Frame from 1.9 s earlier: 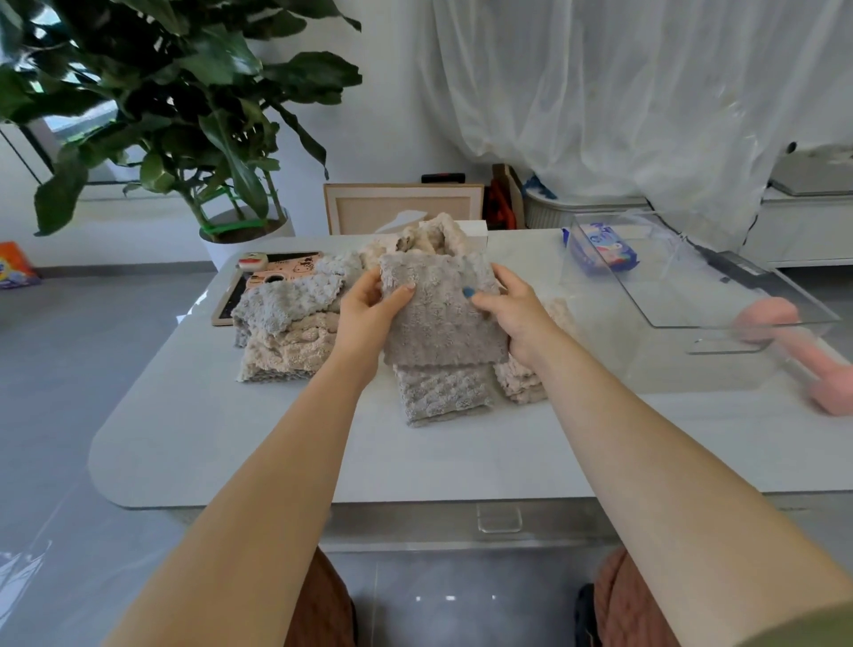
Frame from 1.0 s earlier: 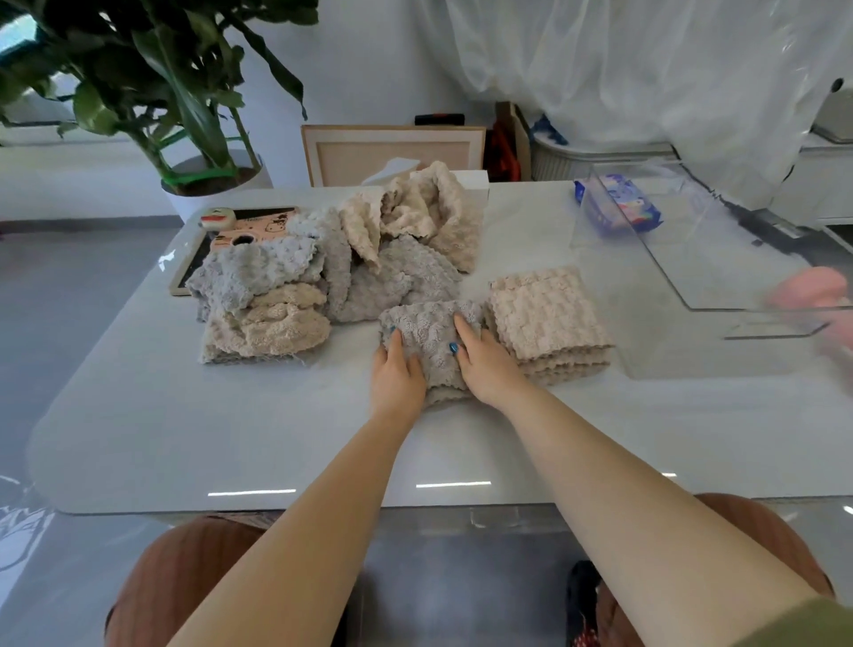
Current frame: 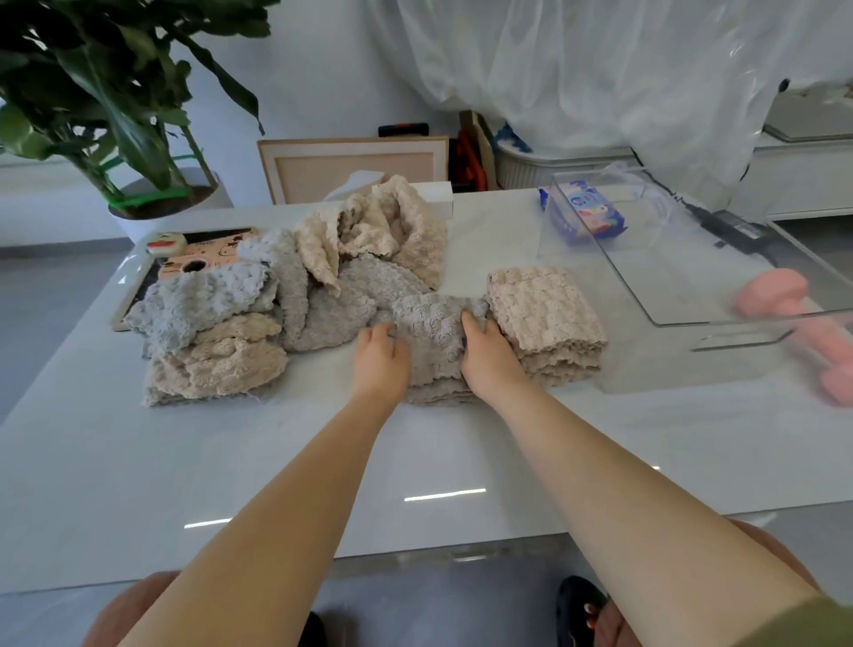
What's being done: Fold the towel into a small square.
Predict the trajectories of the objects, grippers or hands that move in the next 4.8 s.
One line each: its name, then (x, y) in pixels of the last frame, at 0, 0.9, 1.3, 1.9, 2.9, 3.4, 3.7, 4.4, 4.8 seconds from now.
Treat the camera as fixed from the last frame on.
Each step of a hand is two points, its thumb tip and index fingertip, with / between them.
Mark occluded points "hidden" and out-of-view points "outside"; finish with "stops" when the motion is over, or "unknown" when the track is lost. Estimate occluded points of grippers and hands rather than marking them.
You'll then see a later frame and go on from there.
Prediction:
grey textured towel: (433, 336) (436, 355) stops
grey textured towel: (301, 293) (325, 371) (313, 429) (336, 436) (309, 447) (308, 478) (308, 480) (296, 475) (305, 475)
left hand: (395, 338)/(388, 321) (358, 405)/(362, 366) (354, 456)/(343, 401) (303, 363)/(291, 355) (213, 402)/(231, 407) (210, 406)/(216, 445) (257, 444)/(240, 456) (205, 431)/(215, 410) (213, 418)/(208, 402)
right hand: (470, 352)/(465, 308) (403, 378)/(397, 324) (397, 416)/(382, 415) (480, 312)/(483, 327) (394, 346)/(382, 340) (418, 417)/(437, 448) (411, 437)/(429, 443) (426, 411)/(440, 399) (435, 430)/(411, 406)

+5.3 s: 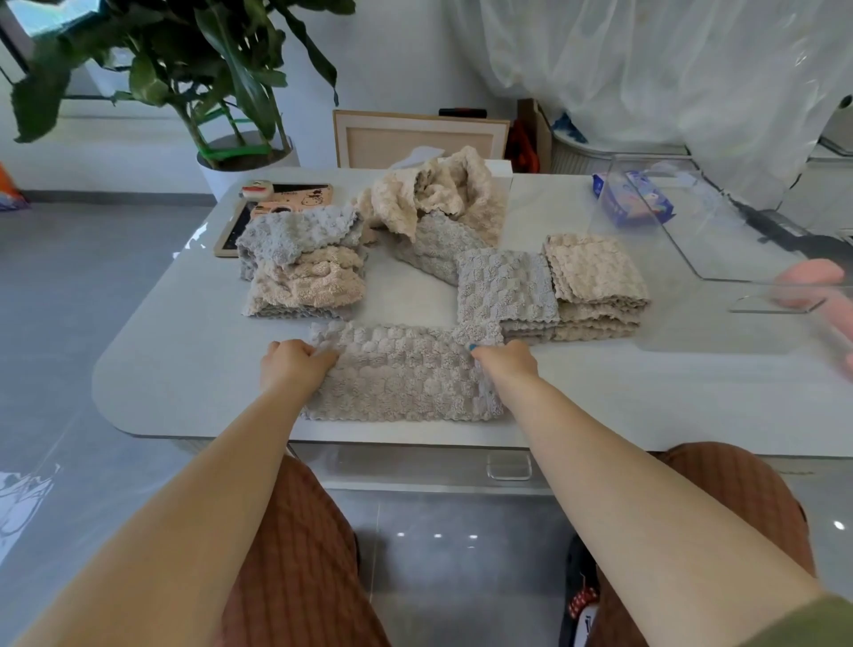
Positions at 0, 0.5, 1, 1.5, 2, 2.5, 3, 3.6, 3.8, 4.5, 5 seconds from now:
grey textured towel: (403, 372) (397, 363) (401, 361) (387, 376) (330, 378) (380, 343) (519, 256) (515, 262) stops
grey textured towel: (299, 233) (299, 233) (299, 233) (299, 233) (299, 233) (299, 233) (299, 233) (299, 233) (299, 233) (305, 218) (343, 279)
left hand: (337, 344)/(319, 369) (326, 319)/(286, 327) (342, 326)/(336, 348) (348, 348)/(322, 362) (322, 316)/(315, 342) (347, 323)/(326, 313) (482, 261)/(481, 256) (478, 276)/(471, 258) (398, 253)/(396, 239) (289, 201)/(301, 212) (317, 221)/(341, 224)
right hand: (477, 350)/(493, 355) (486, 344)/(491, 345) (512, 346)/(502, 323) (474, 342)/(491, 316) (349, 369)/(340, 341) (427, 322)/(440, 312) (538, 277)/(533, 260) (547, 285)/(531, 267) (515, 267)/(497, 251) (420, 286)/(418, 265) (400, 276)/(391, 277)

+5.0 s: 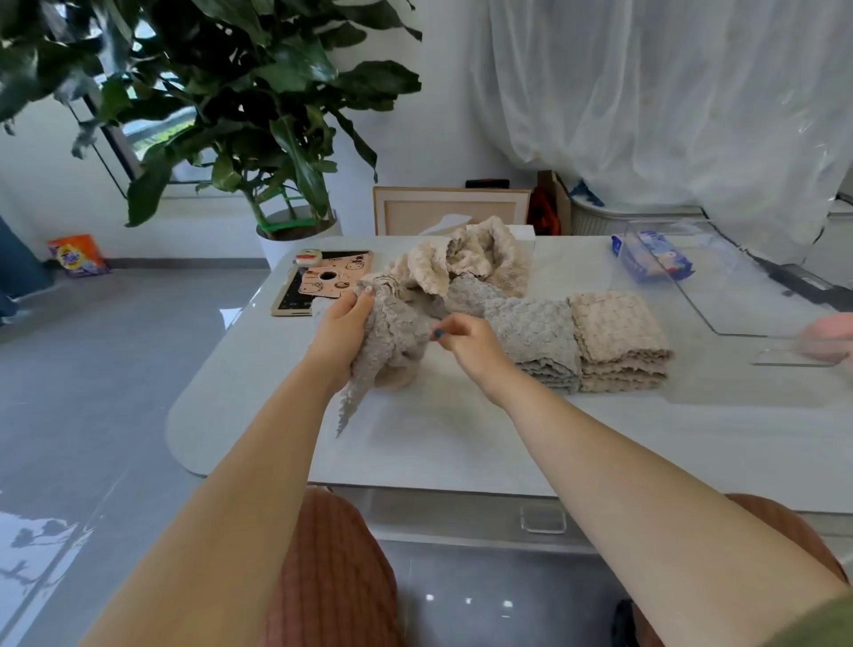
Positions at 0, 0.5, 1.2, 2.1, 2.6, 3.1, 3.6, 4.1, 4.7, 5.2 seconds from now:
grey textured towel: (386, 336) (433, 383) (485, 390) (491, 401) (480, 365) (478, 348) (491, 350) (502, 389) (476, 428) (470, 425)
left hand: (369, 289)/(388, 290) (398, 317)/(415, 331) (463, 437)/(464, 369) (477, 416)/(482, 424) (419, 336)/(405, 350) (394, 282)/(382, 300) (413, 311)/(413, 310) (447, 383)/(433, 356) (410, 404)/(401, 387) (396, 405)/(385, 401)
right hand: (438, 334)/(430, 334) (471, 353)/(453, 346) (525, 353)/(512, 351) (533, 336)/(518, 354) (557, 332)/(567, 342) (578, 302)/(561, 303) (601, 304)/(581, 302) (596, 336)/(576, 343) (544, 408)/(558, 417) (559, 388)/(563, 383)

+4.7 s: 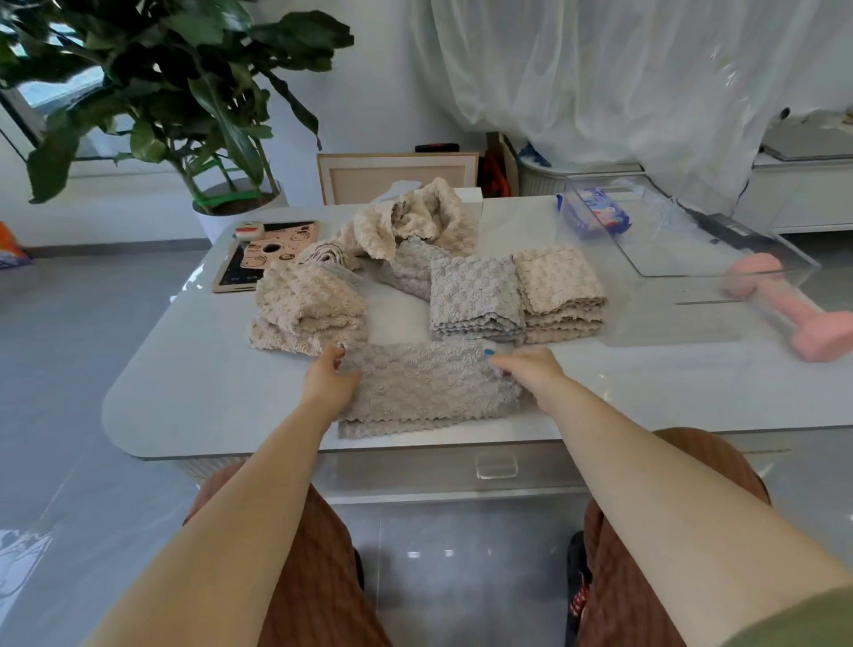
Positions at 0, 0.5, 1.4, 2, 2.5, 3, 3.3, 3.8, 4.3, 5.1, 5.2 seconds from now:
grey textured towel: (426, 387) (421, 385) (429, 383) (380, 400) (398, 388) (385, 393) (388, 380) (368, 332) (382, 313) (385, 302) (385, 302)
beige textured towel: (308, 307) (308, 307) (308, 307) (308, 307) (308, 307) (308, 307) (308, 307) (258, 240) (285, 229) (269, 247) (261, 241)
left hand: (358, 367)/(350, 353) (345, 370)/(334, 368) (370, 383)/(351, 378) (328, 361)/(339, 384) (384, 368)/(368, 391) (356, 397)/(330, 386) (372, 366)/(347, 355) (318, 332)/(315, 311) (346, 318)/(331, 307) (300, 300)/(294, 304) (295, 275)/(293, 276)
right hand: (488, 360)/(502, 368) (502, 341)/(507, 336) (520, 343)/(526, 342) (375, 343)/(379, 334) (438, 374)/(449, 385) (421, 376)/(432, 357) (425, 371)/(414, 347) (414, 331)/(399, 317) (420, 319)/(421, 310) (385, 327)/(381, 324) (385, 312)/(382, 311)

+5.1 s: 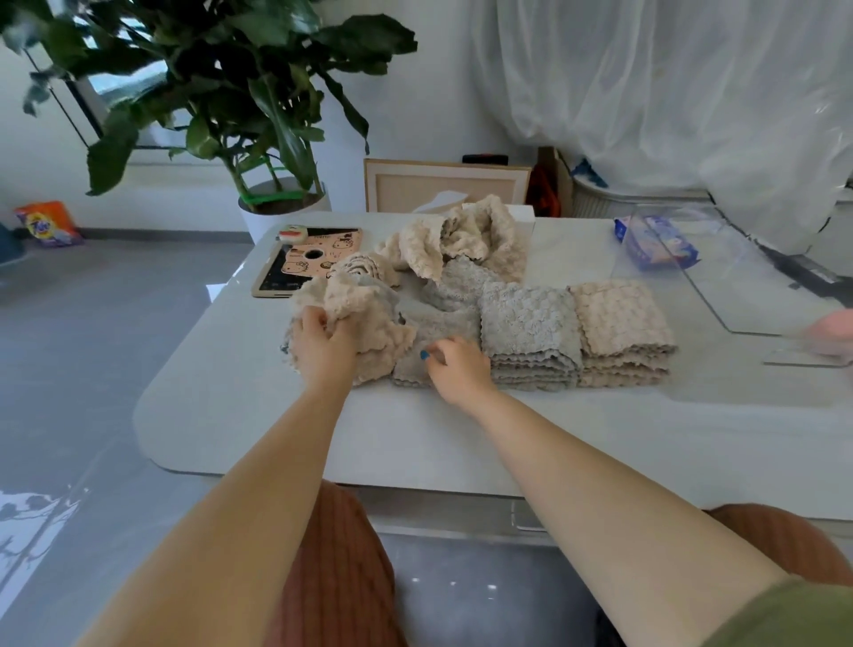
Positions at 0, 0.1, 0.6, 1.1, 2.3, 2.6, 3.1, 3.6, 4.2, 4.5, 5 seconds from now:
beige textured towel: (355, 324) (355, 313) (483, 389) (485, 439) (492, 420) (499, 362) (519, 379) (504, 394) (511, 428) (509, 441) (436, 434)
left hand: (344, 320)/(337, 324) (342, 295)/(339, 296) (456, 294)/(483, 310) (434, 361)/(428, 388) (392, 375)/(399, 376) (378, 333)/(385, 308) (379, 357)/(412, 351) (392, 373)/(393, 375) (432, 388)/(437, 392) (425, 406)/(412, 418) (407, 411)/(419, 422)
right hand: (429, 355)/(424, 350) (432, 341)/(427, 337) (532, 323)/(471, 347) (517, 389)/(539, 374) (557, 381)/(555, 380) (600, 306)/(601, 327) (615, 281)/(647, 318) (572, 330)/(583, 319) (592, 403)/(607, 392) (598, 438)/(616, 394) (412, 403)/(433, 384)

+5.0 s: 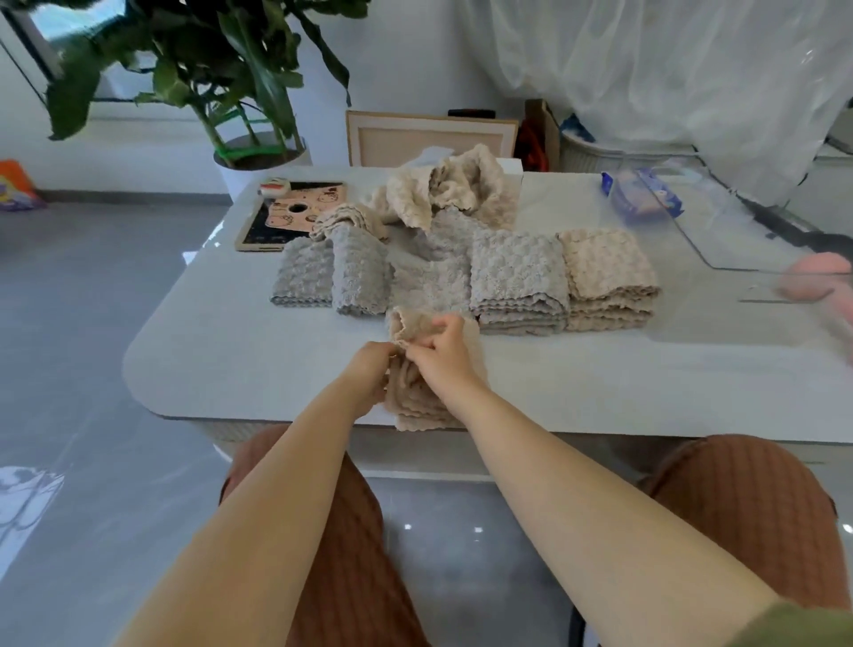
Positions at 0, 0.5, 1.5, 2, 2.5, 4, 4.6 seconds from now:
beige textured towel: (429, 371) (428, 372) (585, 264) (584, 266) (601, 255) stops
folded grey towel: (360, 269) (360, 269) (360, 269) (360, 269) (362, 261) (414, 277) (402, 289)
left hand: (399, 354)/(411, 364) (399, 335)/(374, 354) (553, 264)/(553, 255) (561, 271)/(556, 249) (411, 264)/(395, 240) (390, 268)/(375, 275) (323, 276)/(273, 280)
right hand: (404, 345)/(424, 327) (445, 370)/(472, 352) (619, 277)/(619, 255) (599, 281)/(586, 253) (517, 262)/(502, 248) (436, 285)/(439, 264) (419, 284)/(427, 272)

